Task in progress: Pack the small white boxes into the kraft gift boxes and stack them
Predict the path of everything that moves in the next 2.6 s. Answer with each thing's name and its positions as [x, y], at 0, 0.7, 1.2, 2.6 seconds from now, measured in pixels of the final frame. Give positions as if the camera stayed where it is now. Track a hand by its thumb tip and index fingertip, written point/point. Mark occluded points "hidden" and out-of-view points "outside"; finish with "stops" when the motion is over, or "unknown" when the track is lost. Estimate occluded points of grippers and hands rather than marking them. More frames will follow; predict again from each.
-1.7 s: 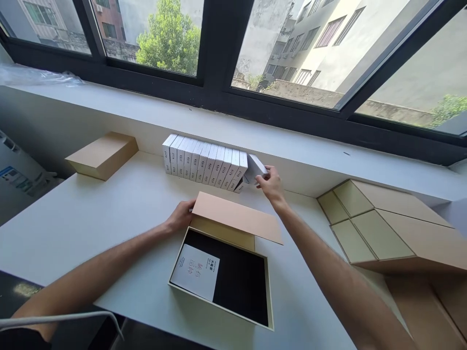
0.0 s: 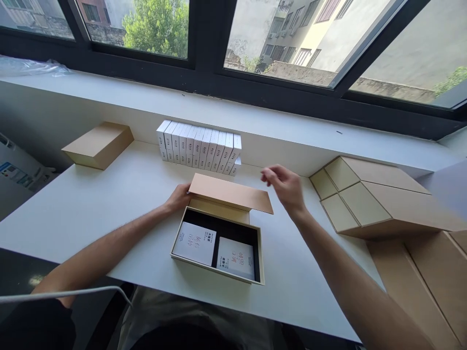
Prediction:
small white box: [236, 167] [253, 171] [266, 231] [232, 252]
right hand: [261, 173]/[258, 178] [262, 169]/[263, 164] [257, 227]/[258, 223] [215, 265]/[220, 253]

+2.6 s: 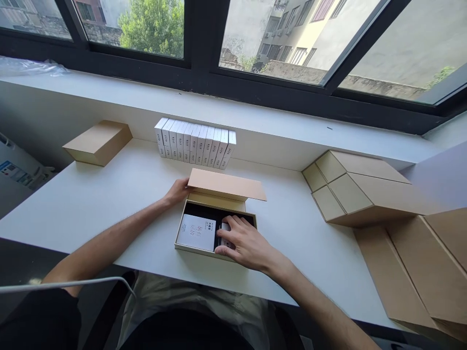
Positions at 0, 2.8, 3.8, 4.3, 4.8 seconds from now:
kraft gift box: [219, 219] hidden hidden hidden [99, 124]
kraft gift box: [358, 165] [358, 165] hidden hidden [316, 165]
left hand: [198, 186]/[198, 184] [171, 212]/[176, 201] [191, 226]/[202, 216] unknown
right hand: [213, 248]/[217, 239] [257, 241]/[251, 238] unknown

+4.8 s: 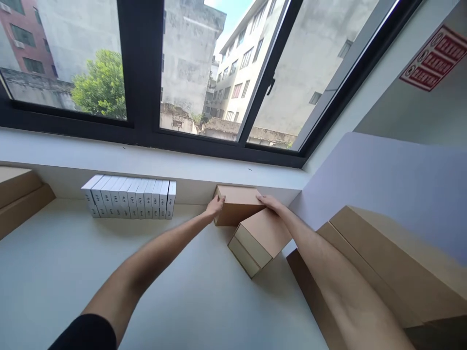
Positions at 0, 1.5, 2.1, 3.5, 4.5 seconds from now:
kraft gift box: [238, 199] [126, 301] [138, 277] [146, 283] [142, 285]
small white box: [171, 194] [171, 194] [171, 185] [100, 303] [100, 303]
small white box: hidden hidden hidden [150, 205] [181, 199]
left hand: [227, 193]/[219, 194] [87, 271]/[97, 249] [120, 234]/[125, 231] [117, 230]/[125, 225] [117, 230]/[125, 226]

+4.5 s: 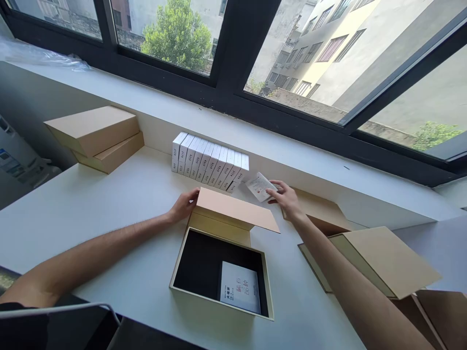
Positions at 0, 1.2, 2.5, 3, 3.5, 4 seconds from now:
kraft gift box: [223, 261] [217, 250] [218, 264] [215, 262] [218, 267] [221, 268]
small white box: [261, 187] [191, 254] [188, 276] stops
small white box: [243, 169] [243, 169] [270, 174] [232, 296] [240, 300] [240, 300]
right hand: [264, 187]/[267, 181] [204, 278]/[198, 257] [281, 177]/[280, 168] [242, 292]/[234, 280] [255, 259]/[238, 254] [240, 185]/[243, 178]

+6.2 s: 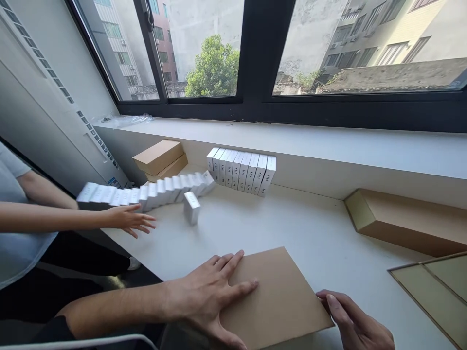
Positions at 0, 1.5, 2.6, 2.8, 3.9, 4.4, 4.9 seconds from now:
kraft gift box: [270, 297] [257, 299] stops
row of small white boxes: [146, 194] [193, 188] [230, 203] [243, 208] [248, 197] stops
left hand: outside/[259, 279] [154, 205]/[144, 188] [184, 216]/[175, 192] [192, 208]/[185, 185] unknown
right hand: [323, 295]/[315, 300] [237, 203]/[242, 191] [293, 243]/[303, 229] [315, 242]/[319, 238] [293, 195]/[298, 197] unknown

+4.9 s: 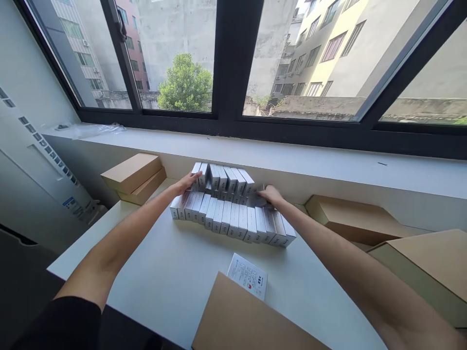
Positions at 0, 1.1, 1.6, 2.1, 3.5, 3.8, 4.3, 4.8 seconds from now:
row of small white boxes: [230, 218] [230, 218] [230, 218] [230, 218] [230, 218] [230, 218] [230, 218] [198, 209]
small white box: [258, 197] [242, 182] [242, 182] [242, 182] hidden hidden hidden hidden
small white box: hidden [282, 202] [280, 190] [247, 184] [247, 179] stops
bunch of small white boxes: hidden hidden hidden hidden [274, 230] [266, 204] [195, 191] [191, 191]
pair of small white boxes: hidden hidden hidden hidden hidden hidden [235, 222] [245, 212]
left hand: [203, 170]/[201, 175] [205, 179]/[198, 167] unknown
right hand: [257, 190]/[260, 189] [271, 209]/[282, 202] [274, 183]/[278, 184] [239, 180]/[249, 169] [266, 242]/[263, 215] [254, 218]/[256, 187] [211, 201]/[211, 181] [236, 223]/[236, 196]

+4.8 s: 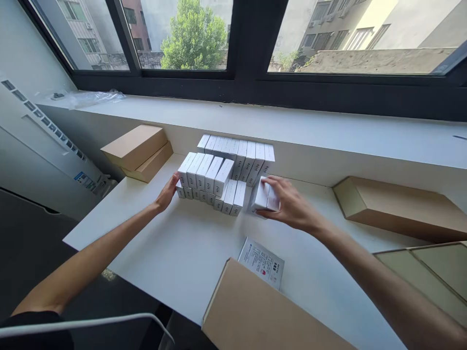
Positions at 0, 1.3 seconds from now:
small white box: [261, 262] [285, 195]
pair of small white boxes: [266, 196] [227, 181]
right hand: [253, 209]/[254, 177] [285, 199]/[280, 195]

